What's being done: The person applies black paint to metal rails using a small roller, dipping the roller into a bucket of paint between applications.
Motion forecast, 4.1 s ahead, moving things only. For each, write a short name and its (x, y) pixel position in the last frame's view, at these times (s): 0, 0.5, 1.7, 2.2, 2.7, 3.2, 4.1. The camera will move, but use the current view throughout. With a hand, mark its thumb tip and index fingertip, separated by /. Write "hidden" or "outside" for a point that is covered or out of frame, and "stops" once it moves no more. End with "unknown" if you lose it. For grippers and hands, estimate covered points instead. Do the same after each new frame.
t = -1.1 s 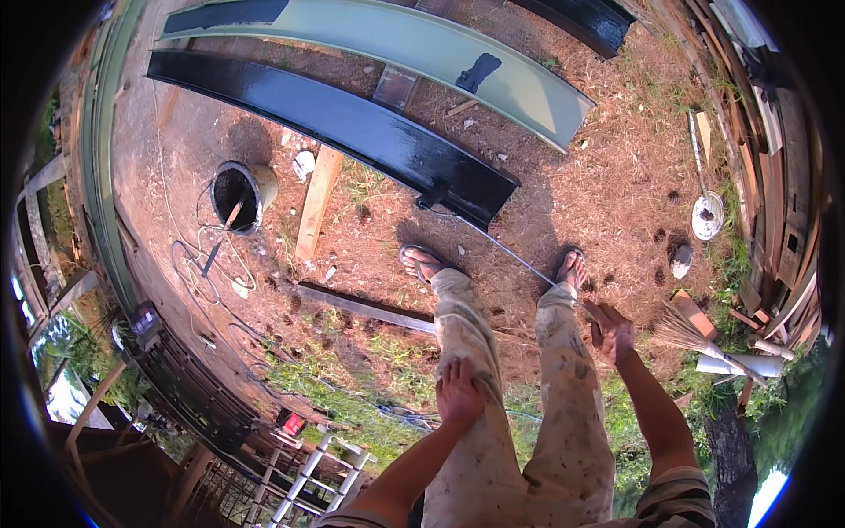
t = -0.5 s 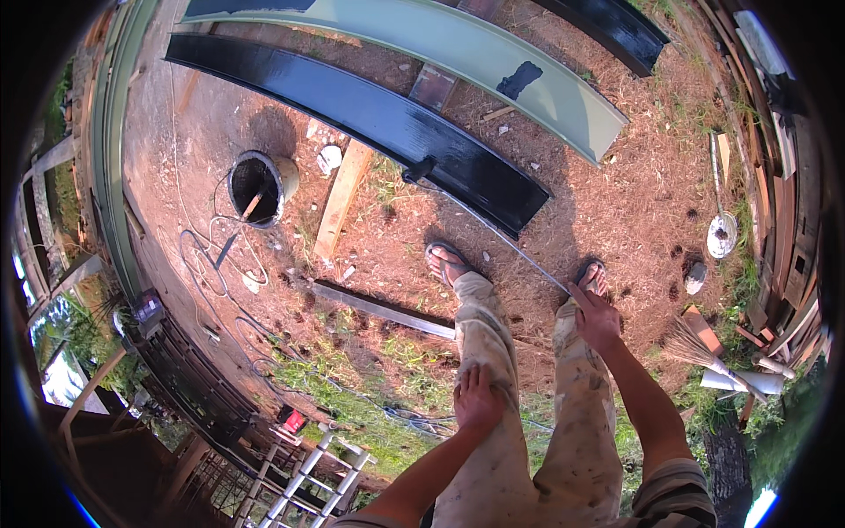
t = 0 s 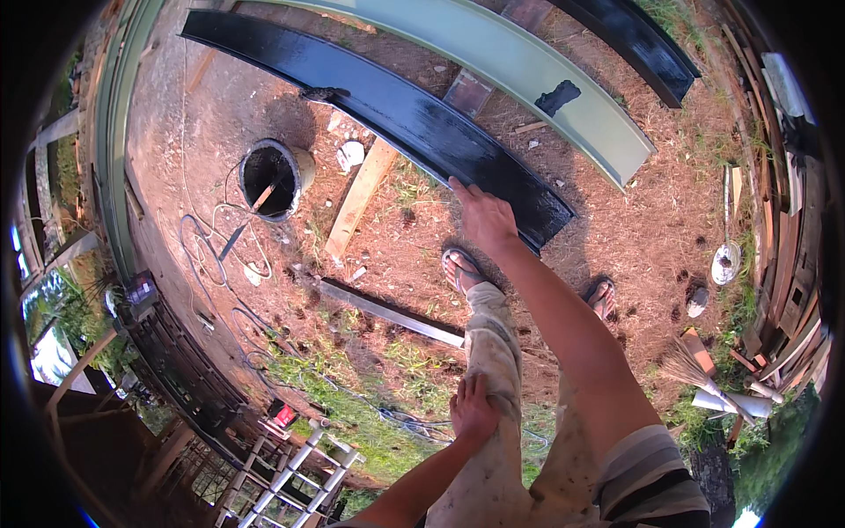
long-handled paint roller: (391, 143) (433, 176) (314, 67) (433, 114) (516, 170) (487, 152) (555, 227)
left hand: (492, 398)/(481, 374) (464, 387)/(451, 360) (454, 379)/(441, 352) (475, 381)/(457, 355) (485, 387)/(466, 362) (442, 392)/(423, 367) (427, 399)/(417, 375)
right hand: (476, 216)/(462, 184) (525, 270)/(516, 236) (376, 119)/(375, 87) (507, 213)/(504, 176) (576, 275)/(581, 240) (553, 257)/(557, 223) (585, 335)/(599, 311)

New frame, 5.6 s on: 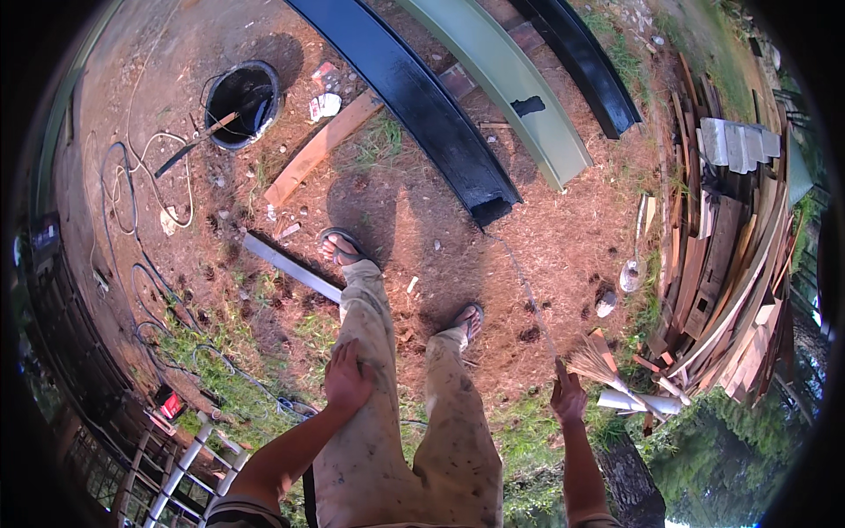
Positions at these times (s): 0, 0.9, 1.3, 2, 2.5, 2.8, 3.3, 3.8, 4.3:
long-handled paint roller: (526, 286) (540, 300) (481, 203) (523, 279) (533, 297) (505, 234) (528, 255) (466, 141) (536, 252)
left hand: (366, 367)/(354, 340) (367, 370)/(356, 343) (366, 369)/(356, 341) (364, 368)/(354, 341) (362, 364)/(351, 337) (354, 351)/(343, 324) (330, 316)/(321, 290) (312, 300)/(302, 276) (292, 259)/(276, 243)
right hand: (558, 383)/(559, 360) (569, 387)/(569, 366) (521, 289)/(515, 262) (559, 366)/(557, 345) (565, 388)/(564, 366) (548, 316)/(544, 292) (568, 354)/(568, 324) (530, 251)/(521, 213) (581, 355)/(578, 317)

